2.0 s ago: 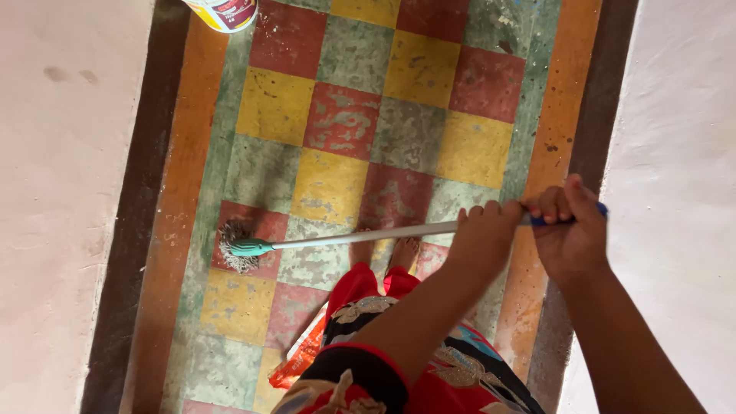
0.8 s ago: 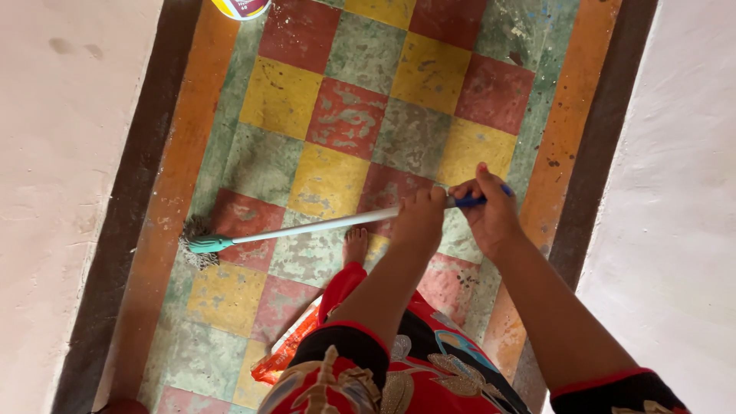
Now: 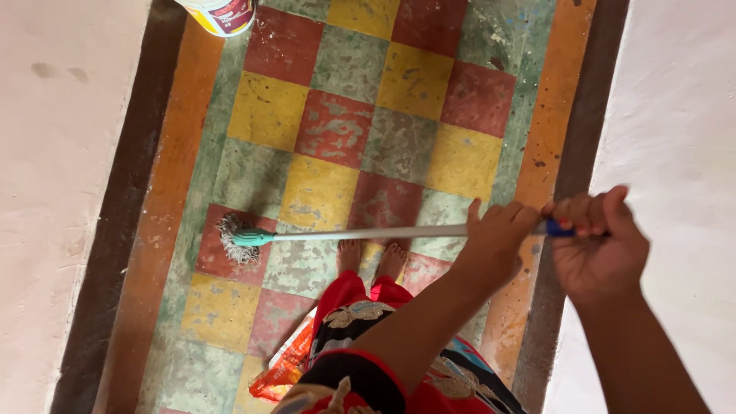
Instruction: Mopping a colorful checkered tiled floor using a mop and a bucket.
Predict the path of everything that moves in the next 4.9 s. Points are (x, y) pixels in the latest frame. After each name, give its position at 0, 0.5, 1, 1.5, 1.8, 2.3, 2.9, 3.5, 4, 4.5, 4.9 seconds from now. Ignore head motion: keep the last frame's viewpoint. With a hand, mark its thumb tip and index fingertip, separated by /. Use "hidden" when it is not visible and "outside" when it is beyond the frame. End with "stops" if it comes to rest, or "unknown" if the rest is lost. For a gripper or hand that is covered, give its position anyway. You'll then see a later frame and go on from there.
string mop with teal head and blue grip: (391, 232) (348, 230) (398, 221) (355, 208) (368, 211) (409, 237) (372, 194) (417, 212) (363, 204) (431, 210) (423, 223)
left hand: (514, 245)/(538, 221) (444, 237)/(460, 226) (513, 253)/(543, 238) (441, 222)/(461, 212) (433, 225)/(453, 211) (480, 268)/(500, 259) (451, 203)/(453, 194) (535, 244)/(523, 231) (452, 223)/(449, 215) (549, 237)/(559, 223) (530, 257)/(535, 248)
right hand: (632, 185)/(606, 236) (526, 197)/(515, 228) (649, 219)/(611, 270) (518, 197)/(505, 216) (558, 198)/(539, 224) (644, 269)/(606, 310) (542, 183)/(528, 204) (661, 216)/(618, 259) (531, 203)/(514, 225) (716, 209)/(660, 258) (673, 240)/(626, 289)

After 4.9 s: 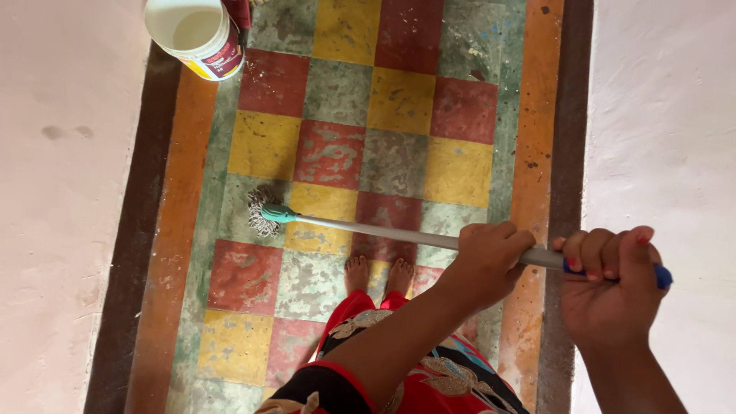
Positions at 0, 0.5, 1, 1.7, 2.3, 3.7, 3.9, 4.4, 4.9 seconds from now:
string mop with teal head and blue grip: (420, 238) (365, 226) (408, 222) (380, 219) (397, 201) (349, 191) (327, 181) (329, 169) (323, 163)
left hand: (525, 260)/(528, 250) (450, 234)/(450, 226) (514, 228)/(513, 216) (471, 232)/(470, 221) (510, 212)/(508, 200) (442, 201)/(439, 192) (416, 188)/(410, 181) (418, 180)/(414, 170) (417, 168)/(413, 159)
right hand: (649, 230)/(615, 281) (517, 205)/(505, 232) (633, 188)/(602, 231) (550, 197)/(534, 225) (612, 164)/(586, 214) (500, 153)/(491, 186) (468, 138)/(460, 169) (489, 115)/(477, 158) (469, 103)/(464, 145)

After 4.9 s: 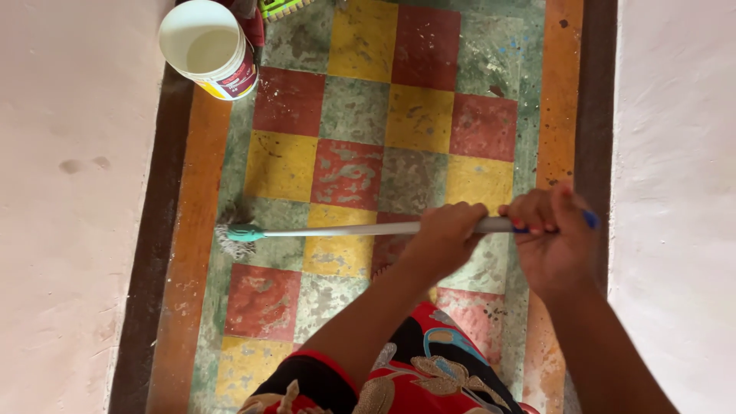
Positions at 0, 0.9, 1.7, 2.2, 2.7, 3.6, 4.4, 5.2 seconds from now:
string mop with teal head and blue grip: (389, 229) (446, 232) (395, 250) (400, 257) (412, 252) (406, 225) (348, 230) (433, 250)
left hand: (486, 231)/(482, 221) (572, 240)/(580, 223) (484, 252)/(484, 246) (492, 252)/(491, 242) (512, 259)/(511, 246) (507, 225)/(498, 215) (428, 243)/(426, 220) (535, 268)/(545, 255)
right hand: (573, 187)/(558, 225) outside/(706, 269) (573, 236)/(553, 259) (588, 241)/(567, 260) (620, 236)/(592, 262) (622, 183)/(593, 219) (499, 207)/(483, 232) (690, 244)/(644, 295)

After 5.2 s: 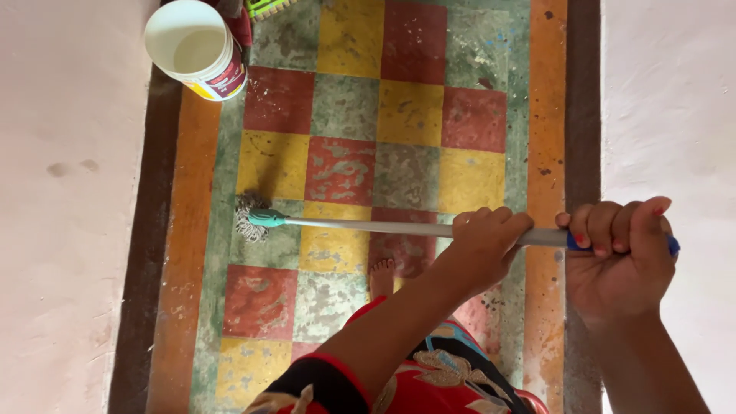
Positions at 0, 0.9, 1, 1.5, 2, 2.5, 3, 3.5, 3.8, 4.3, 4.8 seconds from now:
string mop with teal head and blue grip: (420, 229) (349, 219) (369, 218) (388, 229) (363, 215) (411, 230) (360, 227) (424, 236) (410, 246) (354, 231) (439, 237)
left hand: (520, 243)/(529, 229) (424, 225)/(426, 215) (445, 222)/(446, 213) (460, 240)/(471, 232) (438, 218)/(440, 209) (484, 239)/(492, 231) (431, 235)/(437, 223) (507, 262)/(516, 239) (488, 263)/(497, 255) (426, 242)/(424, 227) (541, 251)/(550, 239)
right hand: (662, 204)/(622, 258) (506, 191)/(489, 217) (543, 181)/(523, 212) (567, 206)/(551, 242) (526, 177)/(512, 206) (629, 194)/(601, 251) (525, 194)/(514, 222) (650, 206)/(620, 256) (609, 228)/(591, 272) (504, 202)/(491, 232) outside/(683, 274)

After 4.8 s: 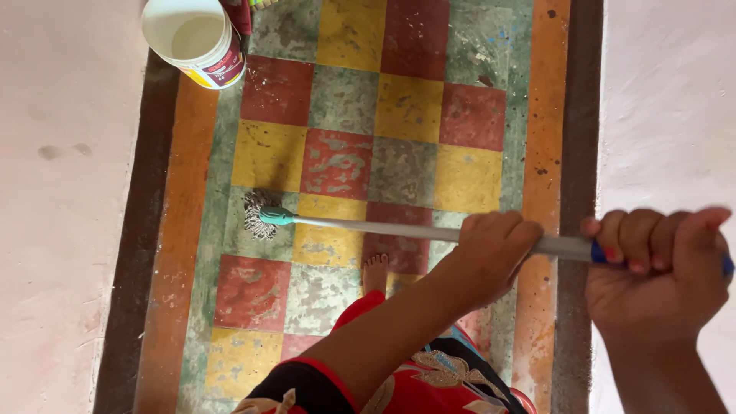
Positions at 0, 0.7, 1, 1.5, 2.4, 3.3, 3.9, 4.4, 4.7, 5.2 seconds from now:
string mop with teal head and blue grip: (428, 232) (365, 235) (375, 232) (440, 244) (423, 229) (379, 208) (413, 202) (381, 186) (454, 206) (405, 190)
left hand: (530, 250)/(539, 238) (427, 254)/(434, 240) (435, 246)/(446, 229) (509, 277)/(536, 257) (490, 247)/(511, 243) (435, 228)/(450, 215) (482, 222)/(503, 218) (440, 205)/(455, 193) (546, 226)/(569, 217) (467, 206)/(493, 193)
right hand: (725, 212)/(669, 275) (511, 232)/(494, 259) (546, 222)/(521, 253) (697, 264)/(642, 309) (670, 237)/(617, 277) (553, 211)/(530, 238) (621, 203)/(597, 239) (571, 177)/(552, 204) outside/(718, 258) (624, 190)/(593, 216)

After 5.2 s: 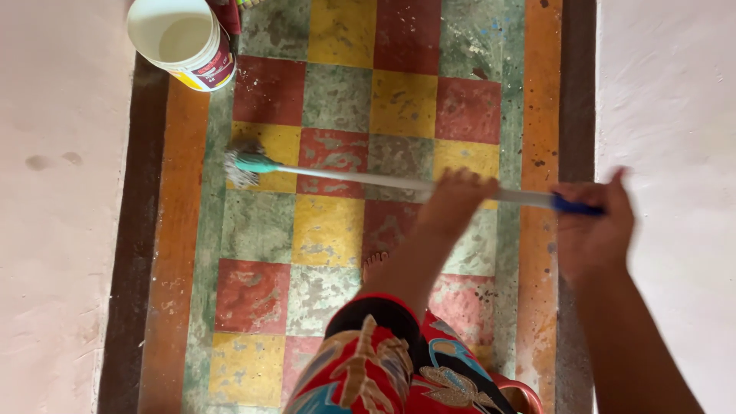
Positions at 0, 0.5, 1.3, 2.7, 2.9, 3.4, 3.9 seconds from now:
string mop with teal head and blue grip: (405, 183) (383, 175) (356, 170) (371, 175) (415, 186) (374, 188) (401, 197)
left hand: (468, 197)/(494, 183) (446, 183)/(458, 174) (419, 182)/(422, 171) (431, 185)/(436, 177) (483, 200)/(489, 190) (431, 209)/(441, 193) (460, 208)/(469, 195)
right hand: (629, 174)/(598, 202) (601, 154)/(571, 184) (524, 155)/(508, 177) (561, 156)/(539, 181) (662, 167)/(624, 195) (562, 176)/(543, 199) (627, 175)/(594, 205)

